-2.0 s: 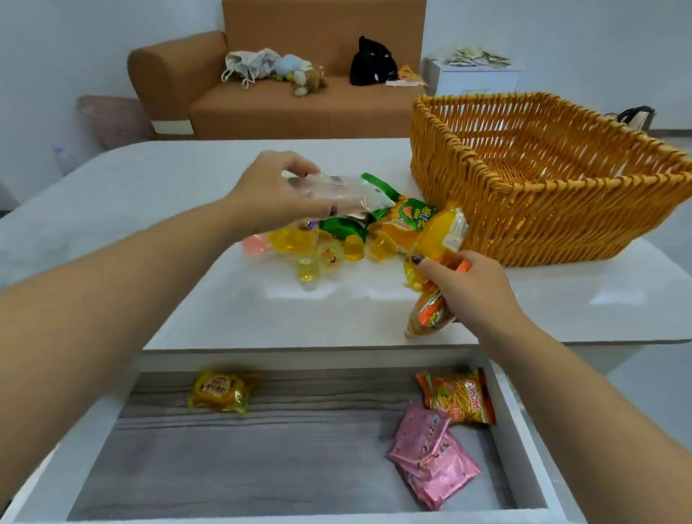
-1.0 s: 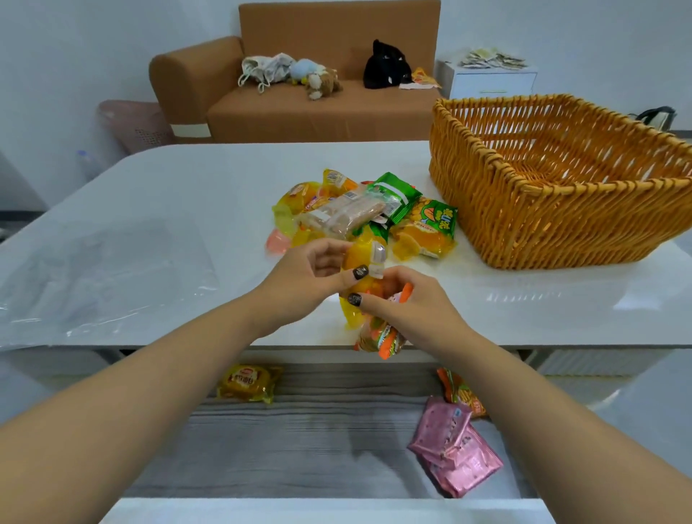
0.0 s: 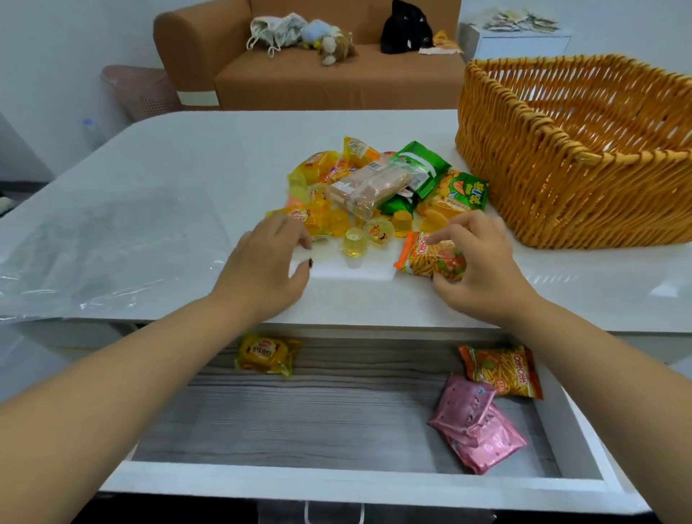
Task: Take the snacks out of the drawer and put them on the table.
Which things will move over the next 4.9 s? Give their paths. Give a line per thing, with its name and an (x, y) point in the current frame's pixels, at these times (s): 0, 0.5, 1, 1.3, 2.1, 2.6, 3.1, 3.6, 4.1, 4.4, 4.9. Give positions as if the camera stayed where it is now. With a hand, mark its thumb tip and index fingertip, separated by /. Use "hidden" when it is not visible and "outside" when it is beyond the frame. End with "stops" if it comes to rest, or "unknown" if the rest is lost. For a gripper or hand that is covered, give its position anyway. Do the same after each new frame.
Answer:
yellow cake packet: (267, 353) (267, 353) (267, 353) (311, 362) (442, 386) (496, 386) (399, 342) (291, 214) (273, 201) (298, 224) (305, 219)
orange snack bag: (502, 371) (502, 371) (502, 371) (502, 371) (502, 371) (522, 384) (457, 360) (330, 201) (308, 190) (331, 204) (332, 191)
pink snack packets: (477, 422) (477, 422) (461, 444) (438, 451) (563, 411) (600, 425) (538, 301) (475, 179) (441, 178) (439, 198) (439, 198)
left hand: (306, 263)/(305, 247) (351, 410)/(366, 380) (372, 479)/(379, 395) (297, 388)/(301, 336) (454, 407)/(442, 386) (511, 410)/(495, 371) (435, 374)/(424, 322) (330, 218)/(300, 188) (308, 197)/(276, 176) (328, 228)/(303, 191) (329, 220)/(297, 173)
right hand: (435, 274)/(430, 244) (443, 368)/(426, 368) (493, 469)/(439, 401) (455, 479)/(419, 407) (539, 423)/(554, 418) (602, 438)/(591, 424) (532, 321)/(510, 312) (448, 190)/(449, 180) (450, 179)/(455, 179) (439, 137)/(442, 146) (337, 184)/(342, 191)

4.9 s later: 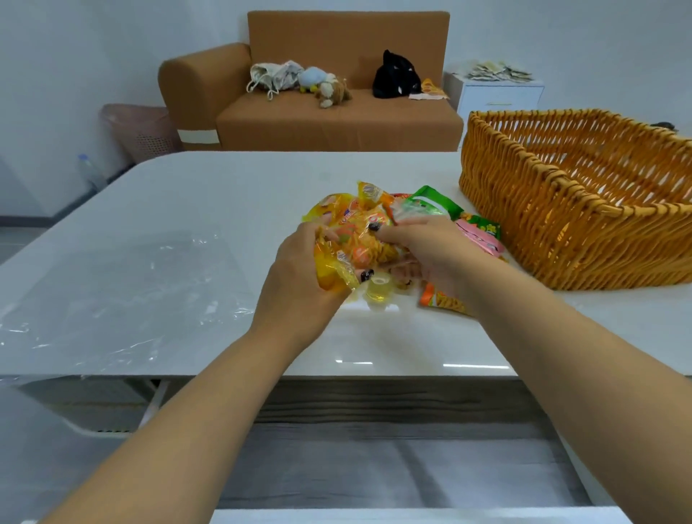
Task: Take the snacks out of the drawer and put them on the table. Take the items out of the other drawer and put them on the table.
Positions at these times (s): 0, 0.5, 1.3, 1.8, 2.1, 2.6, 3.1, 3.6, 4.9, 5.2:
yellow cake packet: (333, 265) (303, 246) (408, 200) stops
orange snack bag: (368, 240) (352, 210) (359, 204) stops
white drawer with grey wood-grain bottom: (373, 454) (373, 454) (373, 454) (377, 447) (368, 410) (366, 395) (366, 406) (366, 406) hidden hidden
left hand: (368, 269)/(334, 223) (324, 254)/(281, 231) (390, 360)/(362, 286) outside/(325, 374) (319, 451)/(327, 335) (282, 405)/(305, 350) (347, 382)/(340, 325) (421, 392)/(374, 315) outside outside
right hand: (370, 232)/(374, 238) (362, 184)/(380, 180) (436, 243)/(453, 215) outside/(469, 377) (462, 458)/(453, 354) (480, 407)/(460, 347) (443, 383)/(445, 331) (524, 389)/(524, 338) outside outside

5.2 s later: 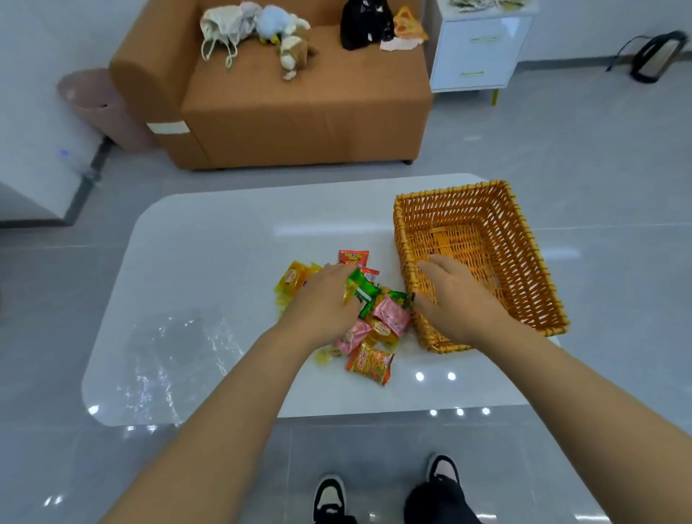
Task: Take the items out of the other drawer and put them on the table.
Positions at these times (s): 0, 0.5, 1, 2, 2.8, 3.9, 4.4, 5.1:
white drawer with grey wood-grain bottom: hidden hidden hidden hidden (363, 137) hidden (320, 191) (317, 174)
left hand: (355, 296)/(354, 260) (491, 270)/(476, 242) (513, 204)/(496, 187) (529, 131)/(503, 125) (404, 122)/(385, 139) (338, 161)/(335, 176) (346, 163)/(344, 176) (353, 168)/(352, 179)
right hand: (413, 290)/(420, 254) (524, 260)/(517, 230) (544, 202)/(533, 189) (551, 117)/(535, 114) (415, 102)/(403, 110) (315, 166)/(310, 175) (325, 186)/(324, 206) (330, 172)/(331, 184)

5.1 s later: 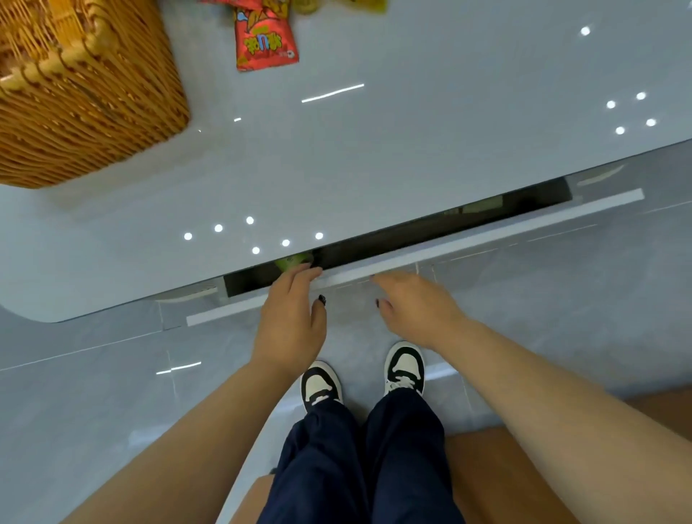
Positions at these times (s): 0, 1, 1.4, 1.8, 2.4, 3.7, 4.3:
white drawer with grey wood-grain bottom: (405, 246) (413, 290) stops
white cookie boxes: hidden (355, 277) (355, 277) (350, 275) (351, 283) (365, 164) (329, 122)
left hand: (319, 298)/(317, 267) (333, 376)/(340, 360) (319, 311)/(318, 294) (332, 304)/(315, 287) (332, 296)/(337, 299) (350, 175)/(366, 179) (325, 185)/(329, 165)
right hand: (384, 297)/(375, 271) (407, 368)/(398, 353) (392, 308)/(408, 265) (378, 306)/(389, 242) (368, 291)/(378, 279) (391, 149)/(406, 124) (428, 253)/(417, 239)

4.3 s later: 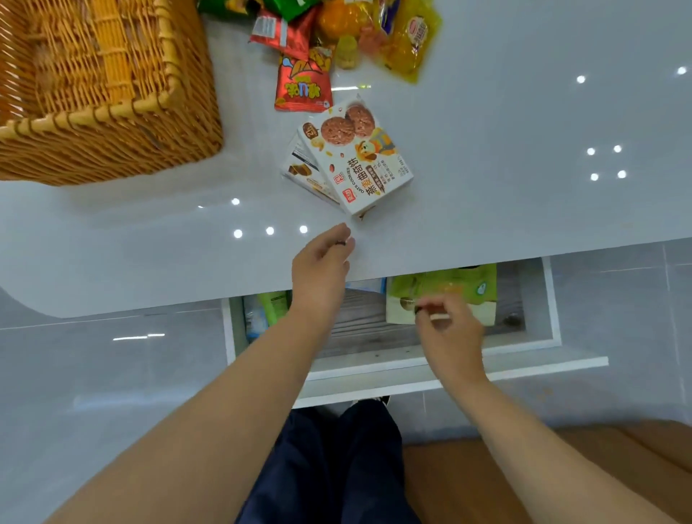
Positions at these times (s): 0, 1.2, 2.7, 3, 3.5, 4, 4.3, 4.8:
green and cream snack pouches: (441, 293) (444, 289) (411, 298) (401, 311) (432, 334) (470, 228) (443, 72) (413, 73)
blue and white sachets: (255, 319) (351, 269) (275, 314) (283, 324) (315, 355) (359, 195) (317, 108) (270, 77)
left hand: (346, 244)/(351, 226) (347, 265)/(342, 271) (276, 317)/(262, 311) (286, 323)/(273, 317) (315, 359)/(322, 332) (361, 177)/(363, 161) (317, 80)/(317, 55) (258, 72)/(252, 68)
right hand: (421, 310)/(414, 299) (415, 308)/(414, 309) (391, 326)/(396, 321) (393, 337)/(396, 324) (433, 366)/(437, 354) (487, 258)/(477, 230) (482, 94)/(476, 82) (409, 111)/(406, 60)

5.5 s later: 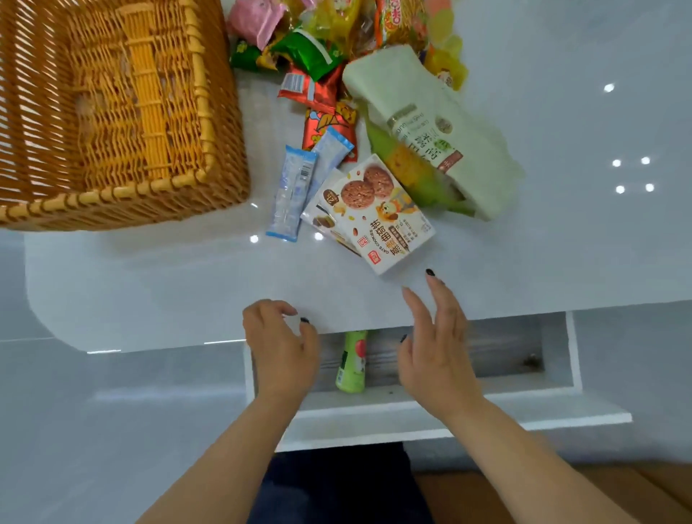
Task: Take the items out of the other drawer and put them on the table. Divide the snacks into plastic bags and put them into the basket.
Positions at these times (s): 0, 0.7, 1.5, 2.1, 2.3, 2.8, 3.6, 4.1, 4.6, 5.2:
white drawer with grey wood-grain bottom: (411, 373) (411, 373) (411, 373) (411, 373) (411, 373) (412, 372) (422, 352) (433, 334) hidden hidden
green drink bottle with white cap: (354, 360) (372, 350) (295, 191) (266, 169) (258, 173) stops
left hand: (301, 323)/(294, 308) (365, 381)/(351, 360) (271, 269)/(236, 223) (244, 270)/(224, 239) (267, 326)/(240, 277) (289, 409)/(266, 308) (277, 393)/(261, 308) (263, 373)/(276, 299) (257, 335)/(286, 289) (290, 293)/(265, 242)
right hand: (412, 339)/(409, 288) (422, 390)/(413, 349) (337, 177)/(348, 128) (286, 235)/(293, 221) (311, 264)/(309, 258) (377, 451)/(356, 412) (390, 399)/(357, 321) (396, 350)/(341, 309) (376, 322)/(345, 291) (329, 311)/(322, 265)

